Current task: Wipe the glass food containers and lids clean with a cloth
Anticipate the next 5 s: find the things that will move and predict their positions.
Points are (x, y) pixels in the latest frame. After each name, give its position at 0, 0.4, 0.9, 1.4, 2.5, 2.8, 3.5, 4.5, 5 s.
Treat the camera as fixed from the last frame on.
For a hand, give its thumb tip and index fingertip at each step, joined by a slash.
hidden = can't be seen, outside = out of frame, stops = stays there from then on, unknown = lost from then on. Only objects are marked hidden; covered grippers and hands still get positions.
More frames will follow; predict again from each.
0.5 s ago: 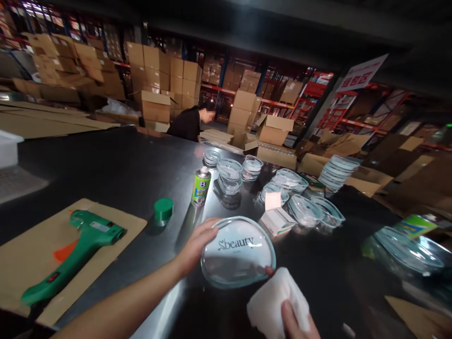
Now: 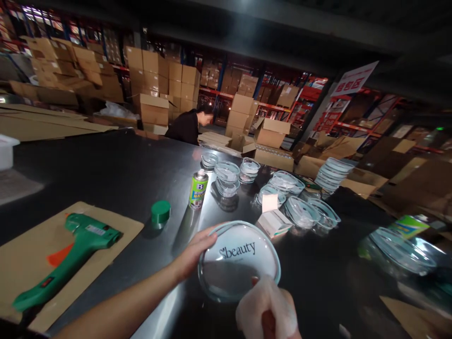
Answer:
clear oval "beauty" container with light blue rim: (238, 260) (233, 256) (233, 262) (235, 263) (227, 238) (223, 233) (221, 237) (229, 251) (229, 253)
white wiping cloth: hidden (279, 310) (257, 257) (237, 252) hidden hidden (250, 290) (249, 247) (224, 261)
left hand: (220, 233)/(230, 225) (216, 228)/(225, 223) (221, 239)/(233, 230) (221, 241)/(234, 233) (196, 209)/(212, 208) (196, 212)/(207, 204) (198, 215)/(207, 205) (210, 230)/(220, 221) (212, 231)/(219, 224)

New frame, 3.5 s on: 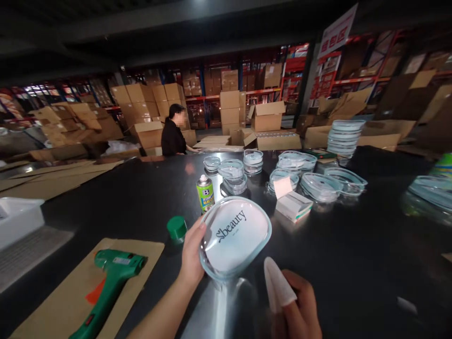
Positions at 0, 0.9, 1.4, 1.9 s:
clear oval "beauty" container with light blue rim: (235, 237) (246, 250) (249, 252) (260, 248)
white wiping cloth: (278, 285) (267, 240) (245, 261) (303, 273)
left hand: (206, 222)/(213, 209) (222, 233)/(231, 222) (225, 233)/(232, 225) (238, 255)/(245, 246)
right hand: (279, 294)/(267, 269) (268, 259)/(257, 259) (252, 266)/(243, 271) (306, 259)/(293, 253)

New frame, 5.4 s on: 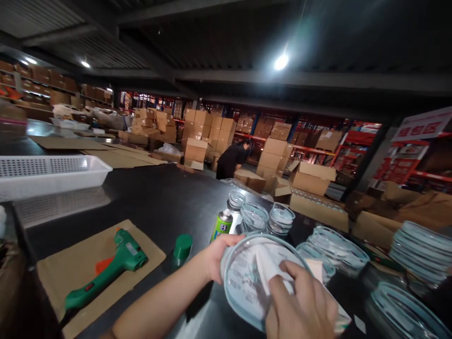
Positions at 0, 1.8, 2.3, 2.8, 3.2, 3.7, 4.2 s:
clear oval "beauty" container with light blue rim: (263, 281) (258, 258) (264, 258) (258, 259) (263, 287) (277, 290) (264, 280)
white wiping cloth: hidden hidden hidden (318, 285) (335, 290) (375, 309) (334, 289)
left hand: (245, 239)/(263, 256) (233, 226)/(246, 233) (235, 224)/(249, 234) (231, 241)/(254, 222) (232, 292)/(270, 257) (259, 322)/(279, 260) (249, 315)/(277, 269)

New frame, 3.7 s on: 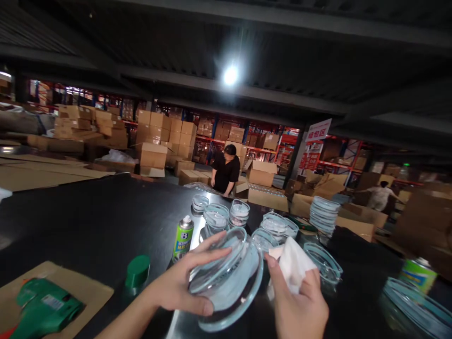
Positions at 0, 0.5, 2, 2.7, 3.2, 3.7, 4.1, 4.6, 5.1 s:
clear oval "beauty" container with light blue rim: (227, 280) (220, 274) (218, 260) (230, 288) (221, 307) (239, 290) (232, 287) (218, 280) (206, 292)
white wiping cloth: (291, 266) (267, 261) (221, 288) (278, 263) (257, 268) (275, 257) (274, 258) (267, 267) (259, 277)
left hand: (213, 316)/(229, 251) (208, 313)/(229, 259) (203, 230)/(222, 244) (214, 249)/(219, 263) unknown
right hand: (270, 257)/(277, 251) (256, 267)/(252, 253) (286, 272)/(275, 273) (255, 265)/(268, 254) (241, 276)/(252, 258) (255, 258)/(265, 252) (246, 261)/(264, 255) unknown

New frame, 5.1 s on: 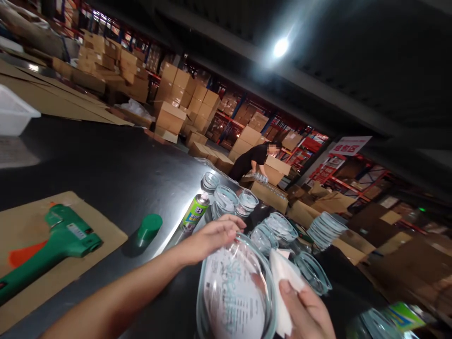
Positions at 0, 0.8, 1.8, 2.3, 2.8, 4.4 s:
clear oval "beauty" container with light blue rim: (235, 287) (232, 302) (231, 324) (236, 332) (238, 326) (236, 338)
white wiping cloth: (285, 287) hidden (249, 316) (249, 328) (258, 320) hidden
left hand: (239, 230)/(244, 244) (242, 237)/(249, 249) (253, 257)/(256, 274) (257, 266)/(259, 283) (254, 259)/(256, 278) (256, 268)/(252, 289)

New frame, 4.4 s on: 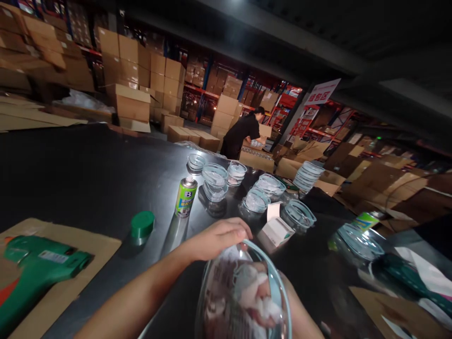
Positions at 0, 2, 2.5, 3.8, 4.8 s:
clear oval "beauty" container with light blue rim: (242, 294) (244, 262) (241, 259) (238, 247) (249, 286)
white wiping cloth: hidden (302, 249) (260, 252) (241, 252) (286, 266)
left hand: (250, 231)/(250, 249) (227, 199)/(231, 209) (227, 206)/(233, 213) (224, 204)/(229, 212) (239, 217)/(246, 235)

